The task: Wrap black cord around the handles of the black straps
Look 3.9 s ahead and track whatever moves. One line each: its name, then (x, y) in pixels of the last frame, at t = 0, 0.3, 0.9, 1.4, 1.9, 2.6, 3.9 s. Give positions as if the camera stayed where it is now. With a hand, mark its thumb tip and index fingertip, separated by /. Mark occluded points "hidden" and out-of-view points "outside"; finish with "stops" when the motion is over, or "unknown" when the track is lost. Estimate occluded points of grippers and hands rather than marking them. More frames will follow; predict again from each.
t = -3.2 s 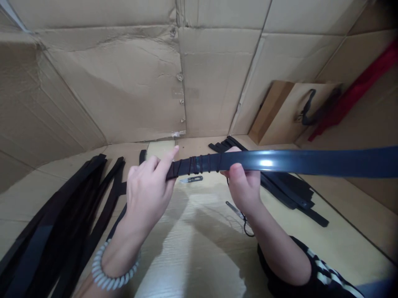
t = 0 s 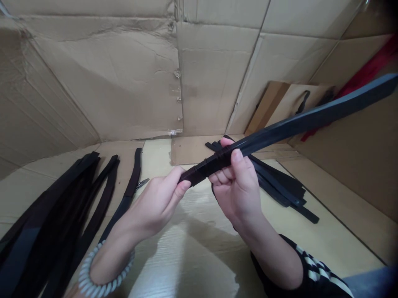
long curved black strap: (202, 171) (201, 173) (206, 166) (214, 167) (206, 168) (198, 162) (201, 178)
black cord: (210, 166) (199, 175) (208, 171) (212, 178) (210, 168) (203, 160) (198, 179)
left hand: (186, 180)/(178, 194) (187, 186)/(182, 196) (190, 178)/(192, 202) (192, 183)/(198, 216) (194, 183)/(187, 176) (182, 175)/(169, 172) (176, 190)/(178, 178)
right hand: (237, 146)/(227, 141) (212, 163)/(203, 156) (221, 163)/(213, 180) (237, 160)/(247, 191) (237, 147)/(223, 174) (229, 144)/(223, 170) (238, 175)/(236, 182)

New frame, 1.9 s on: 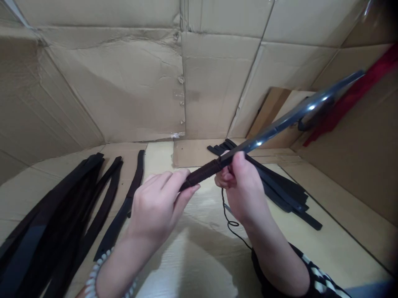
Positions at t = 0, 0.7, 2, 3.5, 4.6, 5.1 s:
long curved black strap: (208, 171) (201, 165) (204, 180) (199, 174) (193, 183) (190, 179)
black cord: (213, 171) (206, 163) (201, 181) (194, 175) (193, 185) (187, 182)
left hand: (197, 185)/(191, 178) (186, 177)/(173, 174) (180, 191)/(181, 180) (183, 186)/(174, 174) (191, 190)/(194, 201) (193, 189)/(187, 191)
right hand: (238, 152)/(225, 177) (231, 148)/(225, 173) (239, 178)/(237, 184) (203, 181)/(201, 162) (188, 192)/(218, 207) (189, 192)/(211, 203)

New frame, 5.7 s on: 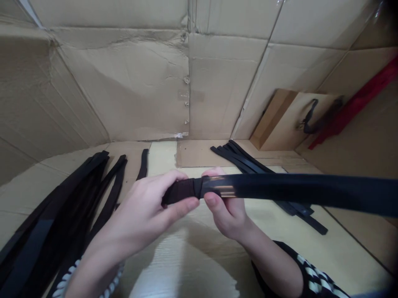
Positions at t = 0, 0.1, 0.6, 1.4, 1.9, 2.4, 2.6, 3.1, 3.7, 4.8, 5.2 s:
long curved black strap: (193, 188) (190, 186) (190, 179) (189, 171) (201, 176) (195, 174) (199, 175) (199, 183) (191, 172) (185, 170) (189, 177)
black cord: (188, 190) (184, 187) (185, 180) (187, 172) (202, 176) (197, 173) (201, 174) (205, 181) (199, 171) (196, 167) (201, 172)
left hand: (194, 196)/(188, 190) (196, 193)/(186, 189) (191, 183)/(181, 176) (186, 177)/(183, 176) (196, 178)/(196, 186) (198, 182)/(193, 177) (196, 180)/(192, 175) (202, 191)/(195, 193) (184, 173)/(183, 182) (177, 173)/(172, 183) (191, 184)/(177, 187)
right hand: (199, 195)/(198, 192) (201, 190)/(198, 191) (208, 174)/(202, 188) (204, 166)/(198, 164) (212, 166)/(202, 160) (214, 161)/(210, 164) (218, 160)/(212, 161) (218, 168)/(215, 170) (216, 159)/(214, 168) (214, 157)/(212, 161) (220, 162)/(214, 156)

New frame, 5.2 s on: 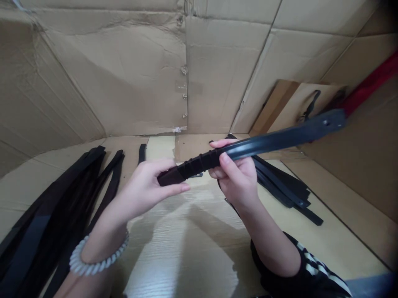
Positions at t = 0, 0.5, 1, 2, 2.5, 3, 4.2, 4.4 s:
long curved black strap: (185, 171) (187, 179) (186, 165) (194, 178) (205, 177) (196, 166) (171, 150) (167, 149)
black cord: (198, 166) (200, 176) (201, 163) (215, 170) (222, 162) (191, 175) (169, 165) (165, 163)
left hand: (188, 178)/(174, 181) (184, 184)/(180, 181) (178, 173)/(171, 173) (190, 180)/(174, 192) (202, 184)/(189, 204) (189, 170)/(190, 202) (156, 143)/(169, 195) (158, 143)/(167, 189)
right hand: (218, 155)/(212, 149) (223, 154)/(220, 156) (227, 154)/(225, 152) (255, 159)/(229, 152) (256, 137)/(243, 128) (198, 167)/(191, 172) (190, 161)/(181, 153) (177, 155)/(175, 157)

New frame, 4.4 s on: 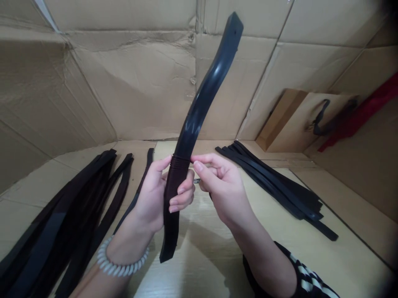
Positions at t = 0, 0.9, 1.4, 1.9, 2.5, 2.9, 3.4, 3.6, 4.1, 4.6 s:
long curved black strap: (182, 155) (163, 154) (145, 158) (166, 162) (190, 159) (196, 152) (196, 167) (199, 157) stops
black cord: (180, 168) (165, 169) (151, 171) (182, 165) (189, 162) (193, 153) (192, 170) (196, 158) (194, 156) (196, 155)
left hand: (174, 150)/(181, 192) (151, 140)/(165, 192) (120, 139)/(141, 204) (150, 151)/(168, 203) (193, 165)/(198, 178) (196, 160)/(187, 154) (194, 162)/(197, 190) (201, 163)/(187, 174) (192, 154)/(193, 174) (198, 159)/(184, 161)
right hand: (192, 162)/(189, 163) (173, 167)/(169, 162) (175, 165)/(174, 180) (202, 169)/(199, 181) (191, 160)/(189, 166) (197, 138)/(199, 148) (192, 155)/(202, 161) (205, 134)/(197, 147) (195, 141)/(199, 150) (204, 134)/(206, 151)

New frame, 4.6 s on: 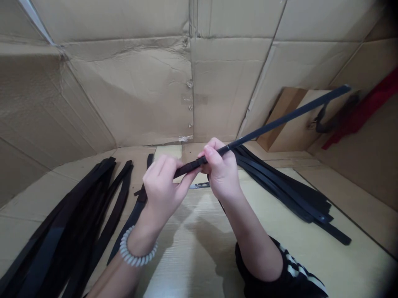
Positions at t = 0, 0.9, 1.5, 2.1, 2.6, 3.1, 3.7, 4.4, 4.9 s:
long curved black strap: (195, 164) (197, 167) (197, 169) (192, 161) (193, 168) (185, 164) (187, 168) (183, 163) (176, 160)
black cord: (194, 165) (200, 167) (200, 167) (198, 158) (200, 163) (191, 162) (198, 163) (197, 157) (188, 156)
left hand: (197, 167)/(182, 170) (202, 173)/(190, 180) (200, 175)/(190, 178) (192, 167)/(186, 167) (193, 175)/(187, 171) (189, 171)/(184, 168) (187, 173)/(178, 170) (176, 163)/(172, 171) (166, 163)/(163, 173)
right hand: (201, 143)/(205, 159) (205, 142)/(202, 151) (204, 143)/(205, 152) (212, 140)/(206, 147) (205, 143)/(200, 151) (201, 146)/(198, 149) (206, 142)/(205, 150) (213, 134)/(209, 148) (208, 144)/(203, 146)

